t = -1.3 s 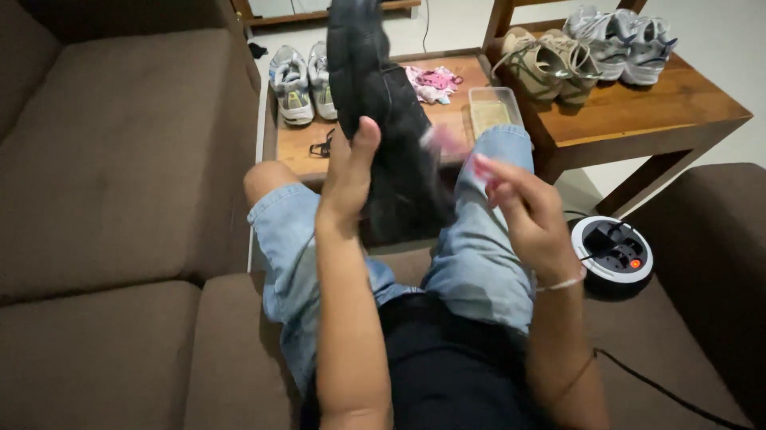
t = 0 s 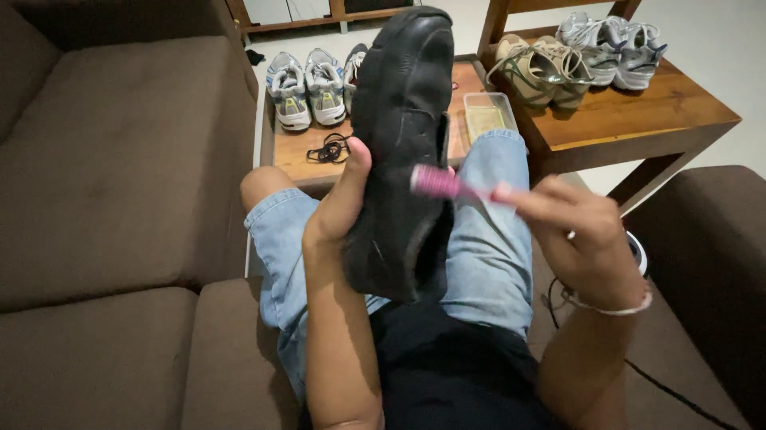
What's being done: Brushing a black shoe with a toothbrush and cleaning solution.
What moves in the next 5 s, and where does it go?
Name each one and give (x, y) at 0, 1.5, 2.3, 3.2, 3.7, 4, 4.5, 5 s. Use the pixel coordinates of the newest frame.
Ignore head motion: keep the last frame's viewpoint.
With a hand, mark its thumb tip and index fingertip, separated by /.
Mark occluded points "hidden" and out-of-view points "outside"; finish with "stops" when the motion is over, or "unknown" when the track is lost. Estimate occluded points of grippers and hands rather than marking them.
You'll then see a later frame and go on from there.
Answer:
black leather shoe: (402, 158) (413, 178) (419, 186) (422, 192) (403, 168) (400, 166) (404, 164) (408, 168)
pink toothbrush: (469, 191) (476, 173) (490, 160) (480, 208) (462, 244) (451, 249) (448, 259) (457, 255)
left hand: (352, 138)/(380, 133) (385, 163)/(418, 137) (394, 177)/(435, 142) (391, 188)/(433, 138) (378, 160)/(414, 111) (383, 158)/(407, 115) (396, 157)/(403, 114) (404, 163)/(408, 124)
right hand: (519, 211)/(501, 189) (522, 190)/(505, 174) (532, 176)/(514, 158) (524, 218)/(504, 198) (511, 246)/(485, 231) (503, 248)/(470, 238) (499, 259)/(470, 247) (507, 258)/(475, 246)

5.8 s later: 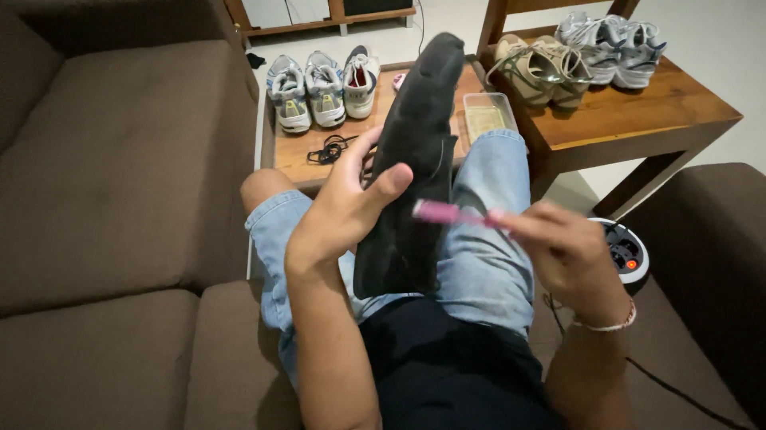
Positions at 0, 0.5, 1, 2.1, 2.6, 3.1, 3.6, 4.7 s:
black leather shoe: (414, 170) (421, 164) (425, 270) (409, 263) (426, 276) (433, 271) (432, 281) (414, 256)
pink toothbrush: (468, 219) (479, 194) (462, 232) (464, 249) (471, 234) (473, 229) (487, 193) (471, 285)
left hand: (406, 168)/(409, 127) (399, 162)/(411, 102) (407, 263)/(405, 224) (378, 252)/(398, 236) (395, 262)/(417, 242) (409, 260)/(417, 228) (410, 265)/(426, 232) (392, 246)/(406, 210)
right hand: (512, 232)/(492, 214) (524, 211)/(506, 188) (500, 244)/(477, 230) (498, 274)/(480, 254) (511, 253)/(494, 235) (510, 245)/(494, 228) (522, 228)/(514, 198) (512, 290)/(491, 280)

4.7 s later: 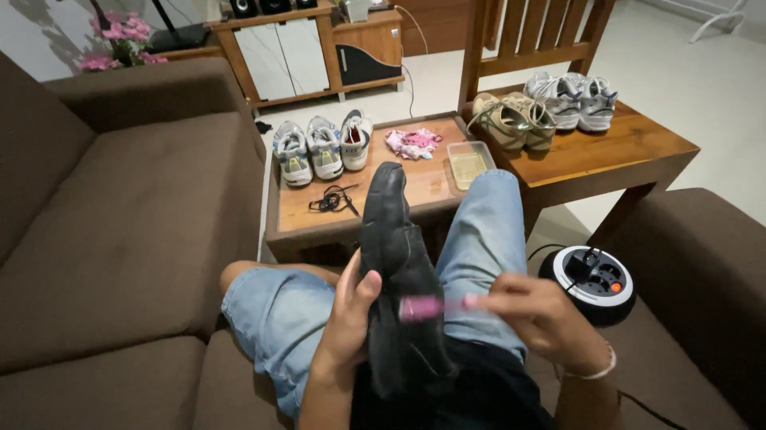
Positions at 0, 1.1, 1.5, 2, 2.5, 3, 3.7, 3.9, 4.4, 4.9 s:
black leather shoe: (400, 281) (397, 273) (408, 271) (410, 236) (404, 271) (407, 266) (412, 271) (404, 263) (405, 267) (392, 273)
pink toothbrush: (452, 305) (450, 313) (458, 284) (443, 271) (448, 250) (442, 250) (445, 237) (436, 228) (439, 244) (405, 288)
left hand: (378, 270)/(392, 241) (376, 268)/(385, 241) (389, 265)/(390, 233) (388, 225)/(385, 198) (381, 260)/(391, 233) (385, 260)/(390, 229) (399, 262)/(399, 225) (387, 253)/(391, 220) (381, 259)/(386, 227) (355, 264)/(406, 264)
right hand: (491, 308)/(468, 297) (492, 315)/(463, 303) (494, 296)/(472, 277) (488, 263)/(459, 261) (486, 262)/(462, 251) (481, 260)/(457, 251) (478, 235)/(455, 230) (474, 231)/(449, 223) (465, 249)/(443, 238) (445, 295)/(418, 281)

